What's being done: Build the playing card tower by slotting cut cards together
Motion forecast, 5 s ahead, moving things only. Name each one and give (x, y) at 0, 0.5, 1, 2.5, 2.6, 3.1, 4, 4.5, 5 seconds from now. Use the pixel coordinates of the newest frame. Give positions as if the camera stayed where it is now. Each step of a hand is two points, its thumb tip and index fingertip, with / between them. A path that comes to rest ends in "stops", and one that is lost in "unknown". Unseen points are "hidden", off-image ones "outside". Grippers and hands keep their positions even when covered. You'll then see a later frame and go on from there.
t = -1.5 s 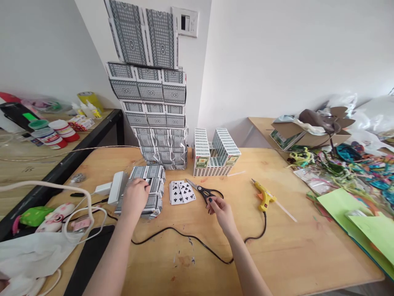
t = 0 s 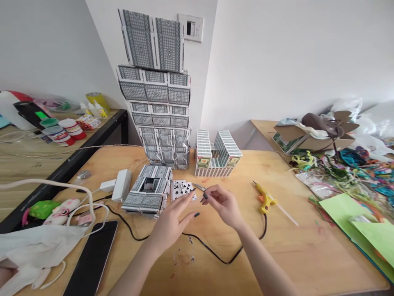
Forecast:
clubs playing card: (177, 190) (177, 190) (177, 190) (177, 190) (177, 190) (187, 185) (189, 190) (182, 184) (190, 187)
nine of clubs playing card: (188, 189) (188, 189) (188, 189) (188, 190) (187, 189) (196, 189) (202, 186) (200, 185) (199, 188)
left hand: (191, 212)/(195, 195) (152, 183)/(155, 182) (161, 185)/(159, 192) (175, 198)/(179, 193) (179, 201)/(185, 193) (187, 191)/(185, 181) (184, 188)/(184, 193) (181, 187)/(180, 186) (187, 190)/(186, 188)
right hand: (208, 195)/(206, 193) (209, 203)/(206, 202) (210, 208)/(207, 208) (186, 195)/(191, 185) (185, 193)/(192, 183) (196, 193)/(199, 184) (206, 185)/(205, 190) (204, 185)/(202, 187) (201, 186)/(197, 183)

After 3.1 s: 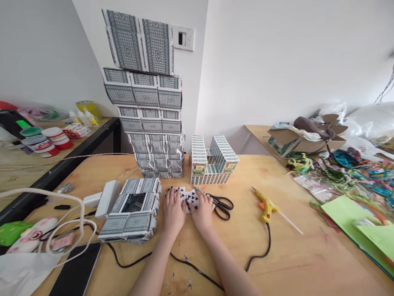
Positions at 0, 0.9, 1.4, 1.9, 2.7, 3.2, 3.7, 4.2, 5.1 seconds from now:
left hand: (182, 201)/(181, 190) (179, 198)/(179, 203) (176, 197)/(175, 195) (182, 199)/(182, 198) (183, 200)/(179, 193) (185, 200)/(184, 194) (184, 200)/(184, 195) stops
right hand: (192, 203)/(195, 192) (204, 193)/(203, 198) (201, 193)/(199, 195) (198, 195)/(194, 191) (195, 196)/(192, 198) (197, 196)/(197, 199) (195, 196)/(195, 201) (194, 197)/(192, 199) (193, 199)/(193, 201)

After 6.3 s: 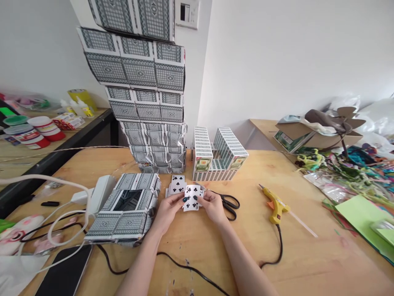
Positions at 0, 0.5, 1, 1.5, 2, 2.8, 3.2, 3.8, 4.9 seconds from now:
clubs playing card: (201, 195) (200, 197) (201, 197) (200, 197) (201, 196) (201, 198) (199, 197) (203, 193) (209, 206)
nine of clubs playing card: (191, 198) (190, 198) (191, 199) (190, 200) (191, 200) (191, 201) (191, 200) (193, 195) (200, 204)
left hand: (187, 199)/(189, 192) (189, 199)/(188, 194) (188, 200)/(187, 194) (189, 201)/(186, 200) (189, 201)/(186, 200) (186, 197)/(187, 196) (184, 196)/(183, 202) (192, 201)/(188, 204) (198, 205)/(198, 210)

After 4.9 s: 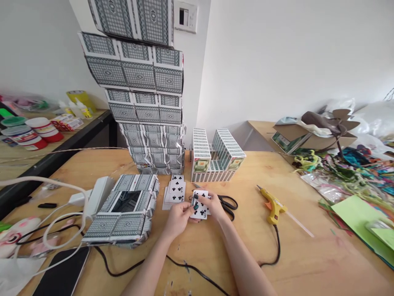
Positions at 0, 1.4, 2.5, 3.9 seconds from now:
clubs playing card: (207, 207) hidden hidden (197, 194)
nine of clubs playing card: (199, 205) (201, 204) (202, 205) (189, 199)
left hand: (197, 207)/(197, 211) (198, 207)/(198, 214) (198, 207)/(198, 214) (183, 198)/(183, 202)

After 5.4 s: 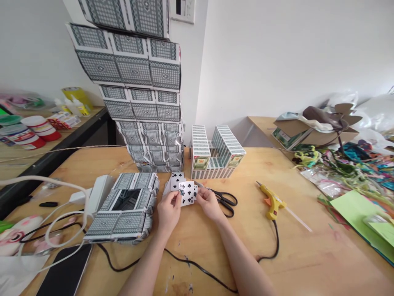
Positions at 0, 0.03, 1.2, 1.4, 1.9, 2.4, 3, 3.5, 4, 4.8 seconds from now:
nine of clubs playing card: (187, 193) (187, 193) (194, 193) (196, 194) (196, 194) (192, 192) (191, 191) (190, 192) (190, 195) (190, 200)
left hand: (180, 196)/(181, 195) (181, 196)/(181, 195) (187, 201)/(188, 204) (189, 201)/(190, 207) (189, 201)/(191, 206) (184, 199)/(185, 201) (185, 198)/(185, 200) (186, 199)/(186, 202) (186, 199)/(185, 203) (185, 200)/(182, 205)
right hand: (193, 194)/(190, 193) (193, 194)/(190, 193) (199, 194)/(197, 194) (201, 193)/(199, 195) (202, 192)/(198, 186) (198, 193)/(194, 189) (198, 194)/(193, 190) (199, 195)/(194, 191) (199, 192)/(197, 198) (195, 193)/(198, 202)

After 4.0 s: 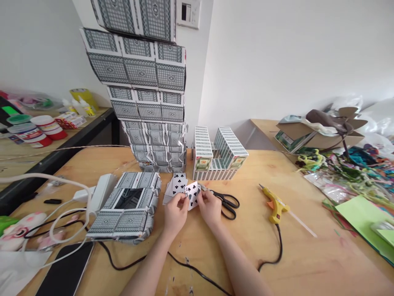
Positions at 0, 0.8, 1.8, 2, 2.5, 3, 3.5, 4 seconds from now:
nine of clubs playing card: (192, 196) (192, 200) (192, 200) (193, 200) (193, 202) stops
left hand: (188, 200)/(187, 203) (186, 201)/(184, 206) (186, 197)/(186, 189) (186, 197)/(187, 190) (188, 197)/(188, 191) (188, 198)/(190, 192) (186, 198)/(189, 195) (185, 199)/(188, 197)
right hand: (200, 193)/(199, 199) (197, 194)/(200, 203) (197, 195)/(192, 193) (198, 195)/(192, 194) (199, 196)/(197, 196) stops

